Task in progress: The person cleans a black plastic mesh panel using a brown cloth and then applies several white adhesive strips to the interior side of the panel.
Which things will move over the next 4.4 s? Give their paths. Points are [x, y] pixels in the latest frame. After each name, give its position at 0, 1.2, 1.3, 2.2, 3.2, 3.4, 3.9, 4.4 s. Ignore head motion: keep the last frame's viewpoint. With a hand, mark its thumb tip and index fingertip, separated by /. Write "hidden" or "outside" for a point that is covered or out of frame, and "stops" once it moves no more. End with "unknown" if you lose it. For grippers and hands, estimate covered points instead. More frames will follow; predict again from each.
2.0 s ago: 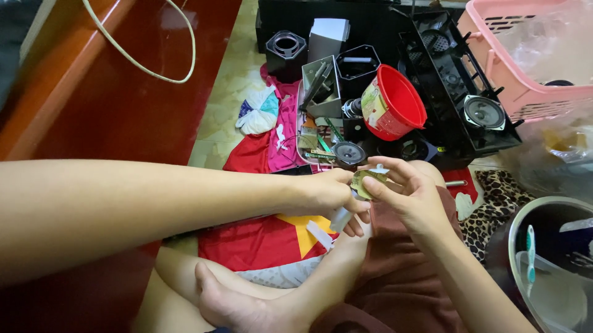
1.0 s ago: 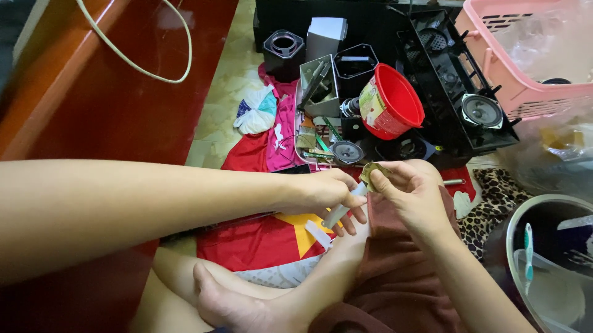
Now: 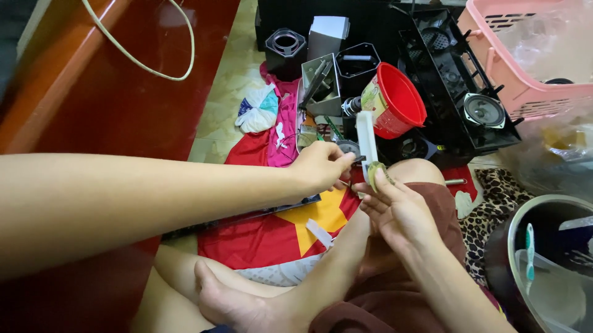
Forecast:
olive-yellow sandpaper piece: [377, 174] [382, 165] [376, 167] [381, 169] [377, 172] [382, 169] [387, 168] [376, 178]
white plastic strip: [367, 143] [364, 198] [361, 200] [362, 203] [357, 197] [359, 196] [360, 195] [358, 200]
left hand: [351, 156]/[348, 169] [362, 190]/[362, 203] [358, 190]/[357, 204] [357, 202]/[357, 210] [362, 192]/[360, 197] [362, 194]/[360, 198] [363, 194]/[357, 202] [361, 200]/[355, 206]
right hand: [380, 167]/[376, 180] [374, 167]/[389, 141] [371, 171]/[381, 148] [379, 166]/[381, 158] [370, 172]/[382, 159] [377, 167]/[385, 160] [386, 166]/[387, 161] [371, 178]/[382, 164]

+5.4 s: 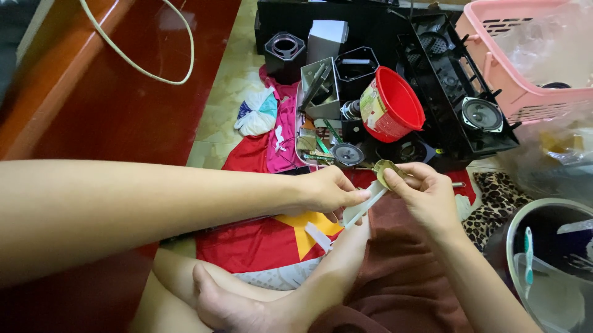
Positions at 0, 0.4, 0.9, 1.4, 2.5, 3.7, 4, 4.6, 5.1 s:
olive-yellow sandpaper piece: [385, 171] [375, 179] [380, 171] [410, 161] [383, 164] [379, 170] [368, 188] [374, 183] [369, 187]
white plastic strip: [364, 202] [362, 203] [364, 202] [370, 184] [356, 179] [353, 183] [357, 183] [359, 183] [361, 174]
left hand: [367, 198]/[363, 210] [366, 196]/[360, 208] [368, 201]/[360, 210] [365, 196]/[356, 197] [363, 205]/[346, 194] [355, 208]/[340, 191] [358, 208]/[344, 191] [362, 208]/[348, 191] [364, 203]/[344, 182]
right hand: [383, 169]/[386, 165] [370, 181]/[381, 163] [374, 172]/[385, 165] [408, 158]/[414, 157] [400, 166]/[400, 159] [396, 167]/[396, 160] [380, 180]/[378, 176] [387, 176]/[384, 170] [379, 182]/[374, 177]

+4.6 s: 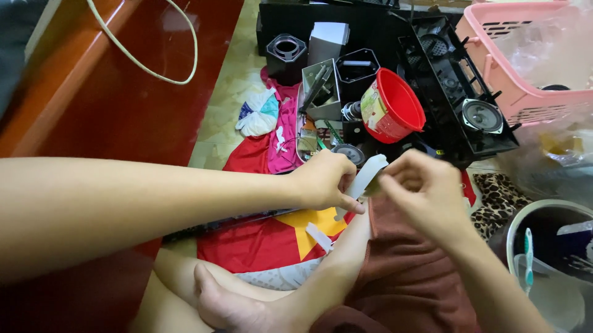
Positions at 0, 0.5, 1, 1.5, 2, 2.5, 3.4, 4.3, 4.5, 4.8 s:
olive-yellow sandpaper piece: [374, 184] [369, 188] [365, 191] [365, 191] [366, 196] [369, 182] [381, 166] [361, 205] [380, 168] [375, 169]
white plastic strip: [359, 185] [361, 176] [362, 155] [363, 154] [367, 161] [362, 166] [358, 179] stops
left hand: [362, 209]/[348, 193] [364, 204]/[345, 183] [374, 183]/[351, 169] [372, 179]/[351, 165] [375, 185]/[355, 172] [370, 188]/[350, 175] [363, 206]/[346, 193] [365, 197]/[349, 183] [368, 200]/[350, 186] [363, 200]/[344, 186]
right hand: [387, 178]/[383, 172] [379, 183]/[374, 179] [377, 181]/[374, 177] [378, 184]/[375, 181] [377, 185]/[375, 185] [381, 182]/[378, 175] [397, 162]/[395, 155] [371, 197]/[366, 192] [399, 162]/[396, 156] [389, 173]/[392, 167]

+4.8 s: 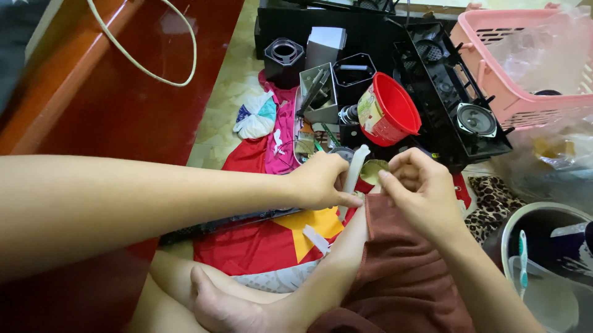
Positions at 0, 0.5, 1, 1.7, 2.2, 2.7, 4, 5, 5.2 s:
olive-yellow sandpaper piece: [372, 171] [373, 184] [375, 165] [371, 172] [374, 179] [369, 190] [382, 166] [329, 203] [319, 201]
white plastic strip: [353, 179] [358, 175] [354, 173] [355, 174] [356, 180] [357, 180] [356, 179] [315, 217] [292, 220]
left hand: [360, 202]/[341, 188] [364, 201]/[349, 186] [361, 198]/[348, 184] [360, 200]/[347, 186] [359, 208]/[345, 189] [360, 209]/[345, 192] [362, 201]/[347, 193] [324, 228]/[321, 218] [304, 233]/[298, 228]
right hand: [386, 175]/[389, 169] [386, 182]/[382, 174] [395, 165]/[393, 158] [383, 173]/[383, 166] [382, 167]/[383, 160] [371, 180]/[370, 175] [386, 161]/[392, 153] [339, 204]/[335, 194] [327, 197]/[320, 188]

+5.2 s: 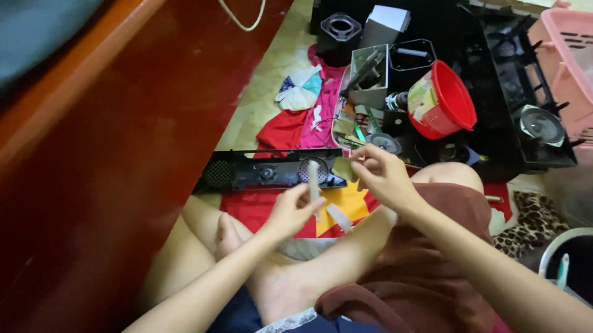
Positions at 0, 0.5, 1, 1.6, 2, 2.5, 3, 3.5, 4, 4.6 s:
olive-yellow sandpaper piece: [345, 169] [305, 199] [306, 195] [309, 187] [318, 178] [320, 180] [319, 183] [310, 208] [316, 194] [310, 207]
white plastic strip: [314, 188] [292, 189] [292, 186] [298, 187] stops
left hand: [324, 202]/[319, 197] [305, 199]/[296, 192] [301, 192]/[295, 189] [307, 198]/[300, 191] [310, 200]/[303, 190] [312, 199]/[304, 188] [313, 200]/[304, 188] [310, 197]/[300, 188] stops
right hand: [353, 166]/[347, 157] [311, 192]/[307, 184] [307, 189]/[303, 180] [317, 186]/[310, 176] [325, 174]/[324, 166] [325, 172]/[325, 167] [323, 175]/[322, 168] [312, 198]/[308, 191] [313, 189]/[314, 180] [311, 198]/[308, 191]

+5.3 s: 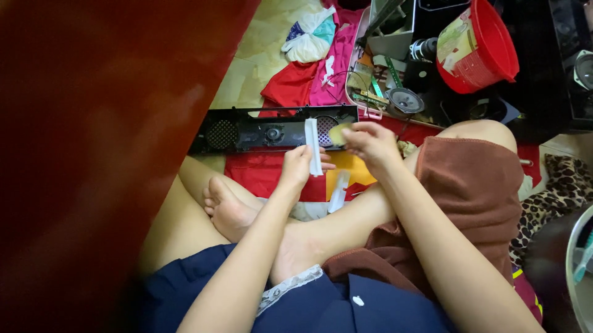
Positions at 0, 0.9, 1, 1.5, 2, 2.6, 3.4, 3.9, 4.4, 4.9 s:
olive-yellow sandpaper piece: [339, 135] [320, 168] [324, 161] [328, 158] [356, 120] [353, 118] [313, 165] [312, 155] [306, 154] [303, 153]
white plastic strip: [313, 146] [316, 144] [317, 144] [319, 145] [279, 131] [268, 127] stops
white plastic strip: [339, 192] [339, 192] [339, 192] [339, 192] [339, 192] [339, 192] [319, 166] [310, 159] [311, 151] [295, 134]
left hand: [306, 148]/[321, 148] [310, 141]/[315, 150] [315, 143]/[319, 153] [316, 150]/[318, 158] [285, 142]/[292, 137] [341, 189]/[332, 177] [328, 175]/[320, 176] [323, 170]/[313, 163] [314, 173]/[301, 148] [318, 173]/[298, 145]
right hand: [344, 132]/[354, 125] [317, 167]/[324, 161] [322, 160]/[328, 154] [324, 152]/[334, 146] [357, 119]/[366, 125] [353, 116]/[360, 119] [312, 164]/[316, 155] [316, 154]/[319, 146] [309, 154]/[314, 145] [307, 152]/[314, 149]

